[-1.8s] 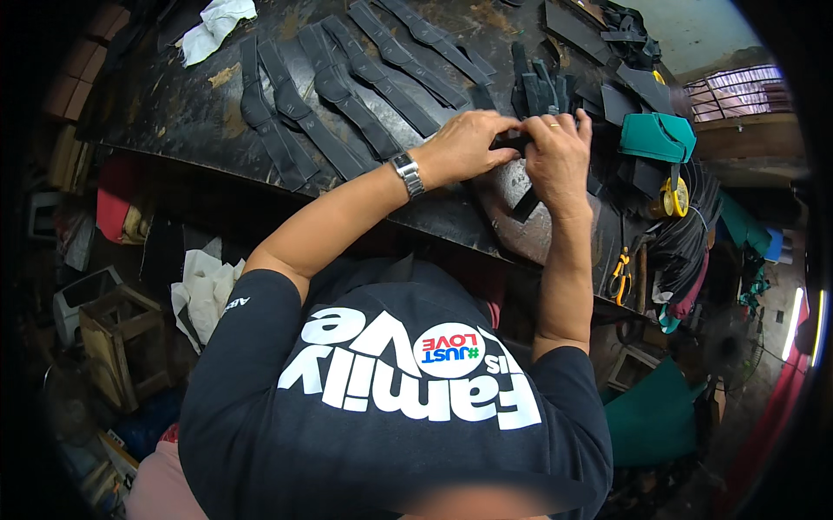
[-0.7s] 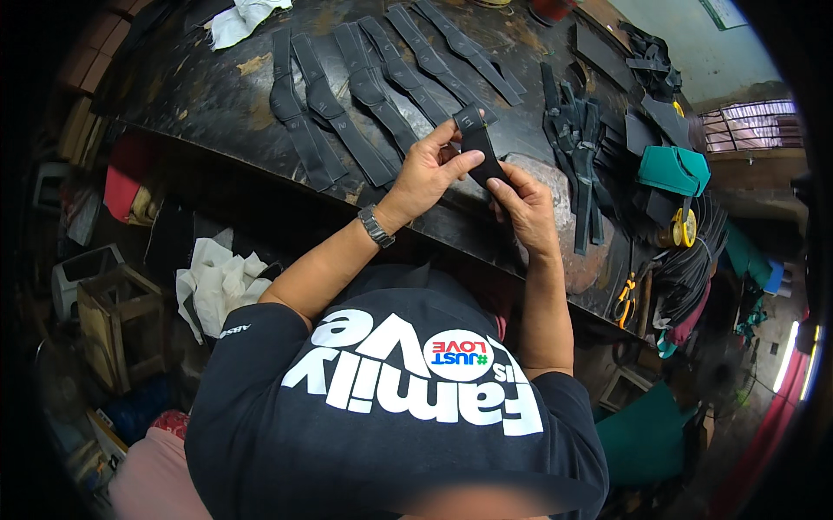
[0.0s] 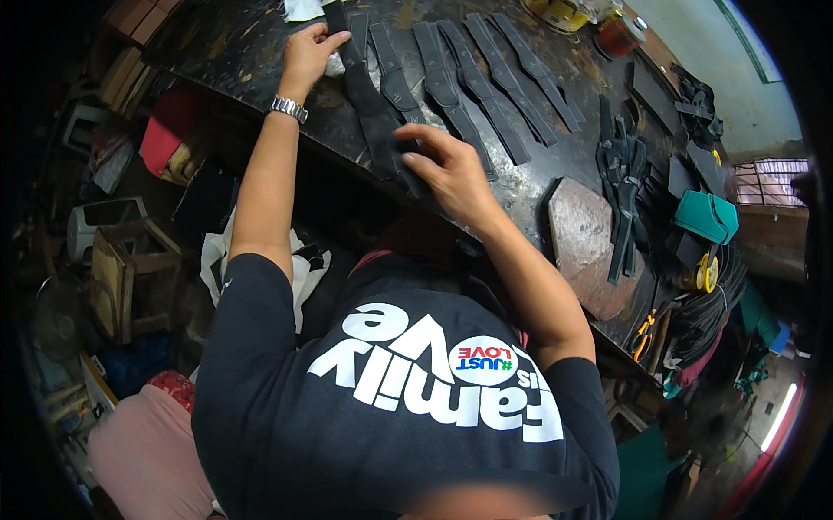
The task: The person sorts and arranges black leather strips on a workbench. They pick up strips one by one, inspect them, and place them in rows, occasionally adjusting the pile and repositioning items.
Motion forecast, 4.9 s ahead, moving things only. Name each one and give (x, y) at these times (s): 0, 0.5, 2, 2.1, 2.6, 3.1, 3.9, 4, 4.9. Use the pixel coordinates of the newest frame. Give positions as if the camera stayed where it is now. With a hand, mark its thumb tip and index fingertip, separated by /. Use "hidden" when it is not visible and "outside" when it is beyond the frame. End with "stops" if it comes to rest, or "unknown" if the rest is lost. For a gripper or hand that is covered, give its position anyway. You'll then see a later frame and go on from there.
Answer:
black leather strip: (364, 94) (390, 92) (390, 92) (390, 92) hidden hidden hidden hidden hidden
black leather strip: hidden hidden (538, 152) (528, 143) (449, 112) (363, 102) stops
black leather strip: hidden hidden hidden hidden hidden hidden (602, 222) (592, 230) (521, 180)
left hand: (348, 34)/(338, 38) (369, 52)/(359, 30) (518, 136)/(521, 158) (519, 141)/(524, 161) (396, 47)/(395, 50) (332, 34)/(319, 26) (570, 228)/(603, 209) (567, 225)/(596, 209) (500, 123)/(510, 130)
right hand: (406, 158)/(401, 133) (589, 187)/(602, 177) (594, 203)/(604, 173) (575, 199)/(588, 159) (490, 188)/(484, 169) (380, 172)/(374, 138) (597, 225)/(595, 211) (595, 228)/(592, 213) (535, 220)/(521, 205)

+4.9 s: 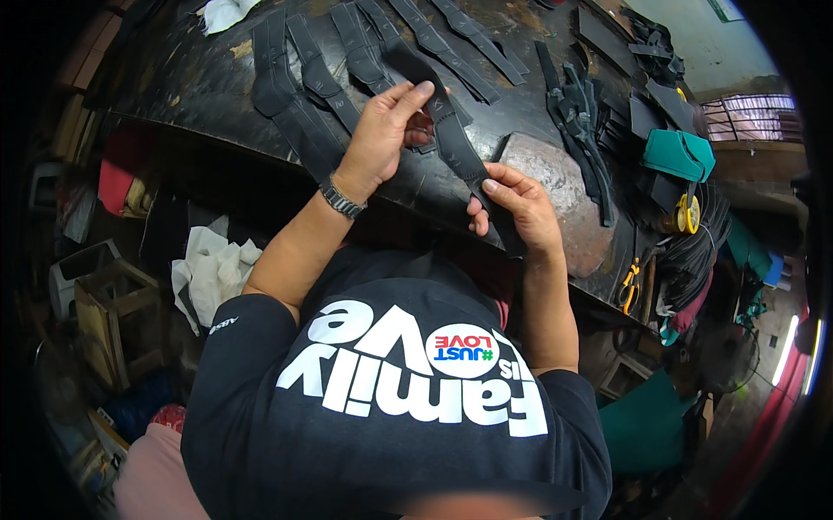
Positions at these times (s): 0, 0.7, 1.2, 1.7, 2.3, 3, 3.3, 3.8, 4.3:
black leather strip: (456, 143) (373, 75) (372, 78) (377, 72) stops
black leather strip: hidden hidden hidden hidden (578, 137) (487, 97) (489, 136) (467, 54) (447, 35)
left hand: (428, 88)/(442, 93) (311, 14)/(309, 12) (334, 17)/(327, 18) (374, 38)/(370, 15) (547, 164)/(559, 138) (486, 103)/(488, 103) (482, 112)/(486, 107) (455, 18)/(448, 21) outside/(431, 1)
right hand: (486, 184)/(469, 171) (438, 134)/(433, 107) (423, 135)/(415, 119) (543, 142)/(550, 131) (586, 166)/(581, 152) (521, 144)/(504, 132) (528, 130)/(494, 136) (500, 105)/(498, 100) (491, 67)/(494, 68)

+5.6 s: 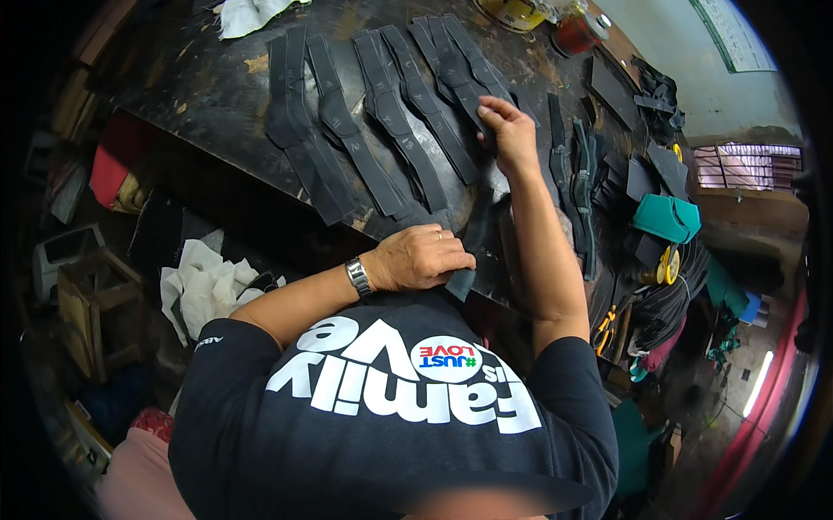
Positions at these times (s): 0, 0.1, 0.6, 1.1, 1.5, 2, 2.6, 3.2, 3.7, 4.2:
black leather strip: (452, 74) (452, 74) (452, 74) (452, 74) (472, 119) (450, 88) stops
black leather strip: (482, 208) (480, 212) (486, 96) (486, 68) (496, 73) stops
black leather strip: (558, 159) (558, 159) (558, 159) (558, 159) (558, 159) (568, 173) (529, 189) (398, 142) (341, 122) (341, 122)
left hand: (447, 267)/(467, 263) (446, 266)/(467, 263) (484, 65)/(475, 62) (477, 49)/(471, 25) (462, 101)/(468, 91) (536, 180)/(559, 160) (516, 162)/(519, 152) (368, 80)/(366, 73) (325, 58)/(316, 40) (461, 184)/(473, 170)
right hand: (482, 99)/(480, 90) (477, 117)/(475, 108) (506, 151)/(492, 122) (502, 107)/(502, 92) (487, 133)/(487, 125) (575, 199)/(574, 191) (527, 211)/(528, 189) (453, 222)/(446, 194) (381, 194)/(378, 171) (585, 218)/(594, 217)

